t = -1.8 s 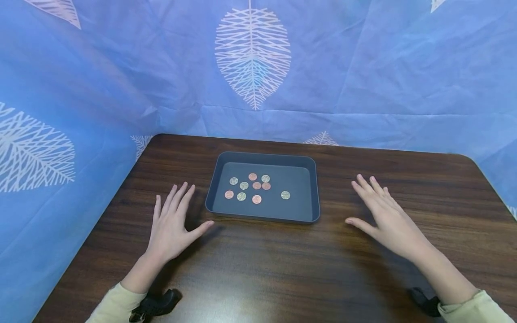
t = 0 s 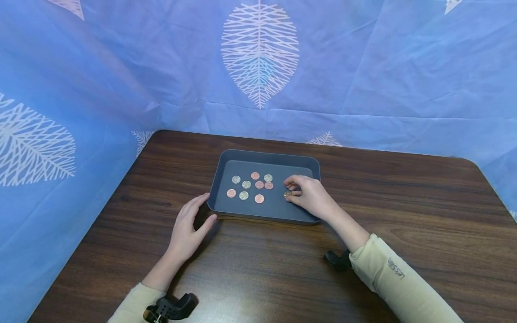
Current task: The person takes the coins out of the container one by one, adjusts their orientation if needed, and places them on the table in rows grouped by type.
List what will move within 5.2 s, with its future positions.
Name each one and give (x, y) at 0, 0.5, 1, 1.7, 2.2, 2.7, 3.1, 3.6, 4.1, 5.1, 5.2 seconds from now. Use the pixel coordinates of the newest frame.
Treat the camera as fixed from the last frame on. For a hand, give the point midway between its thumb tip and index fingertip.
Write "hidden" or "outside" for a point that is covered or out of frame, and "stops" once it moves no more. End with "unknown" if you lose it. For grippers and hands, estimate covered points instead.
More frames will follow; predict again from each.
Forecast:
silver coin: (288, 195) (287, 195) (287, 195) (286, 197) (285, 192) (315, 173) (332, 176) (333, 183) stops
right hand: (291, 192) (290, 192) (290, 194) (291, 198) (292, 191) (324, 171) (339, 173) (340, 180) (341, 182) (293, 187) (283, 190)

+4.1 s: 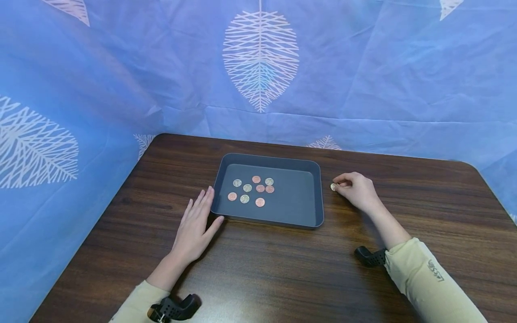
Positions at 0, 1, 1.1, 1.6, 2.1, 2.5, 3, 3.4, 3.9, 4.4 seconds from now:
copper coin: (260, 202) (260, 202) (260, 202) (260, 202) (260, 202) (260, 202) (262, 203) (262, 204) (269, 202) (308, 192)
right hand: (340, 185) (293, 189) (284, 193) (263, 195) (264, 200) (264, 201) (264, 204) (265, 203) (274, 198) (315, 190)

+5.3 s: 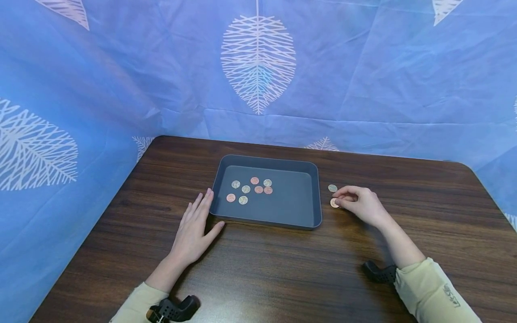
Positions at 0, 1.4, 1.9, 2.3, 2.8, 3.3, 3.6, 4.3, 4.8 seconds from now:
right hand: (340, 199) (339, 203) (332, 192) (305, 186) (272, 183) (270, 186) stops

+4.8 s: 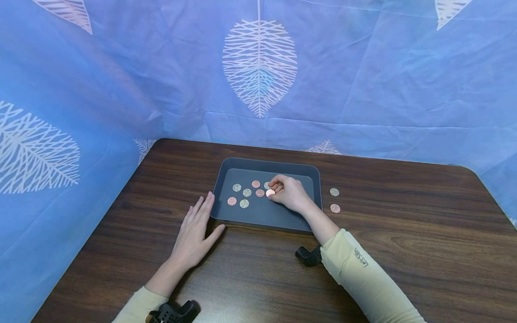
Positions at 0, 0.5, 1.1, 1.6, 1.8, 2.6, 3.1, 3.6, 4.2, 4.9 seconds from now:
copper coin: (271, 193) (271, 194) (271, 191) (300, 189) (317, 191) (345, 203) (349, 210) stops
right hand: (274, 191) (274, 193) (275, 190) (305, 189) (321, 191) (349, 199) (353, 206) (354, 209) (354, 204) (321, 190)

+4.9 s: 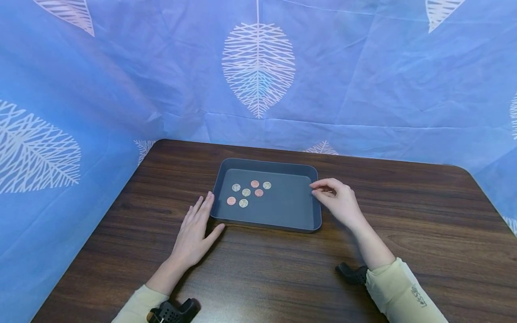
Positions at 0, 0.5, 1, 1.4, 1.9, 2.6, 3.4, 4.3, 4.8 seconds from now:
silver coin: (267, 186) (267, 186) (267, 186) (266, 185) (267, 190) (269, 191) (282, 187) (330, 183) (342, 190)
right hand: (319, 189) (284, 188) (272, 182) (271, 184) (270, 189) (272, 190) (286, 185) (336, 180) (348, 186)

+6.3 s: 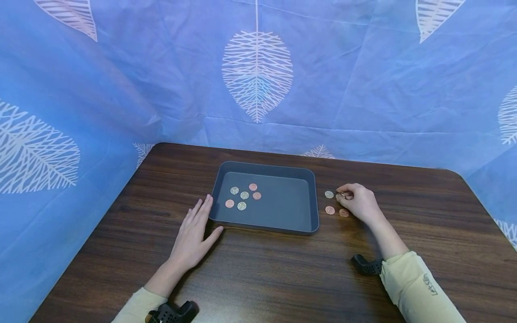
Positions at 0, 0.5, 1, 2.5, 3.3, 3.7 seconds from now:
right hand: (344, 195) (336, 180) (293, 181) (260, 196) (260, 196) (265, 195)

